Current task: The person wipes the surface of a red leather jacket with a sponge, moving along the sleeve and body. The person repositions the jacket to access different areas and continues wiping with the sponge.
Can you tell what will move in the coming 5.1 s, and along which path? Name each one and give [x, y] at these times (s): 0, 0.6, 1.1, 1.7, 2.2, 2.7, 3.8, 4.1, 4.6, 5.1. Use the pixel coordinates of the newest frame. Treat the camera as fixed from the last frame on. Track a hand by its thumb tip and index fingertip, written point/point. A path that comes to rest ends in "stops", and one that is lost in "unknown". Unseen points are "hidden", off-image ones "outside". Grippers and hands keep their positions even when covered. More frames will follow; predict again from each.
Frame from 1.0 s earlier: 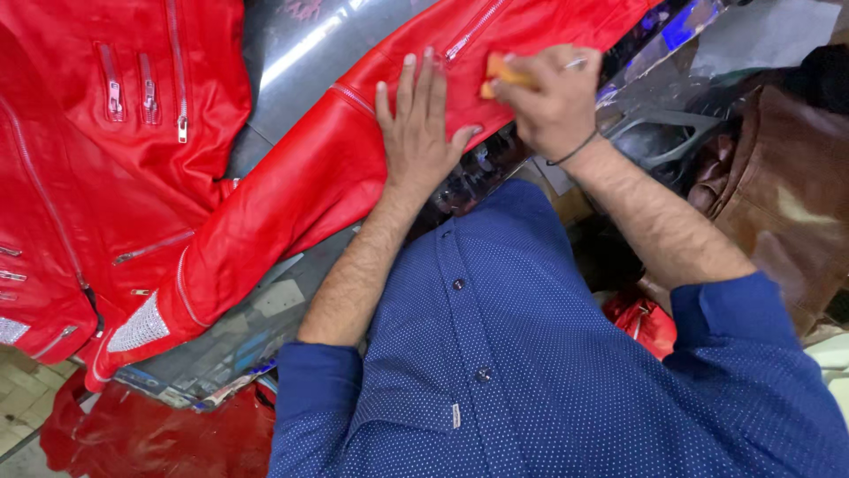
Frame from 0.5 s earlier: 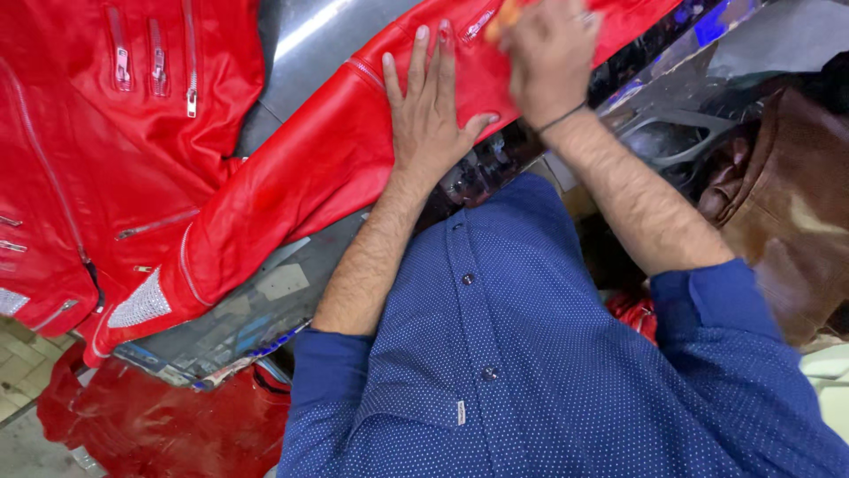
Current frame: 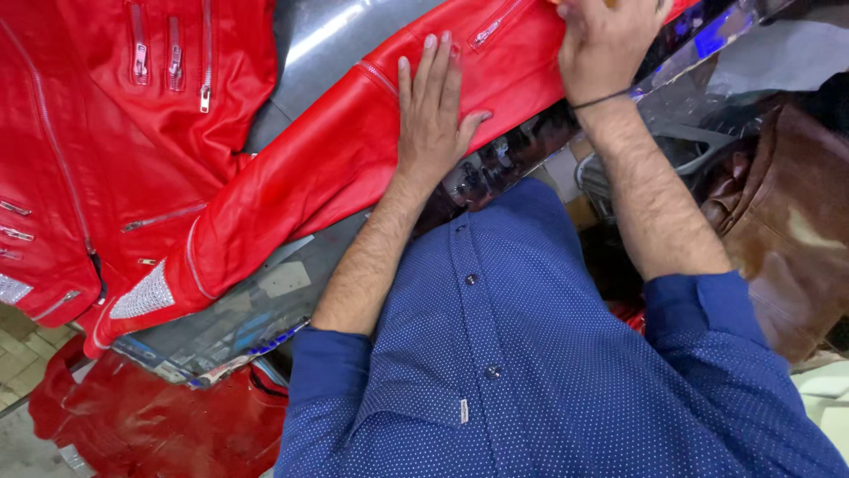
red leather jacket: [292, 173] [293, 175] [297, 173] [293, 181] [288, 177] [287, 177] [282, 178] [282, 179] [266, 173] [279, 155]
red-stained yellow sponge: [562, 5] [438, 68] [517, 37] [461, 24] [418, 74] [462, 44] outside outside outside outside
left hand: [489, 118]/[452, 52] [475, 128]/[416, 60] [477, 123]/[417, 56] [431, 115]/[389, 87] [453, 129]/[387, 87] [455, 128]/[388, 83] [436, 129]/[403, 102] [437, 138]/[413, 119] [421, 97]/[389, 71] [415, 94]/[381, 54]
right hand: [559, 23]/[546, 12] [473, 72]/[462, 73] [524, 61]/[508, 65] [476, 53]/[460, 58] [437, 91]/[433, 92] [480, 56]/[467, 61] outside outside outside outside

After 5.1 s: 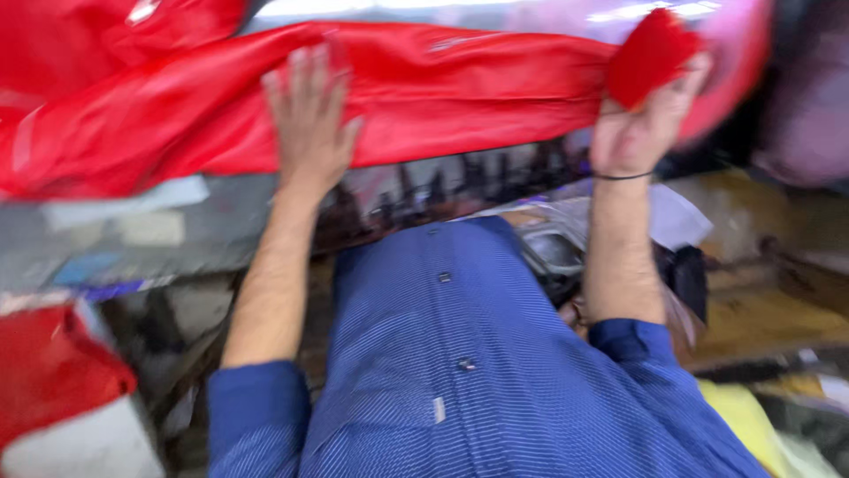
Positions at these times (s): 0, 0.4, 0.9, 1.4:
red-stained yellow sponge: [653, 58] [719, 62] [724, 63] [774, 30]
right hand: [667, 75]/[694, 40] [729, 55]/[744, 46] [736, 47]/[741, 50] [763, 53]/[769, 25]

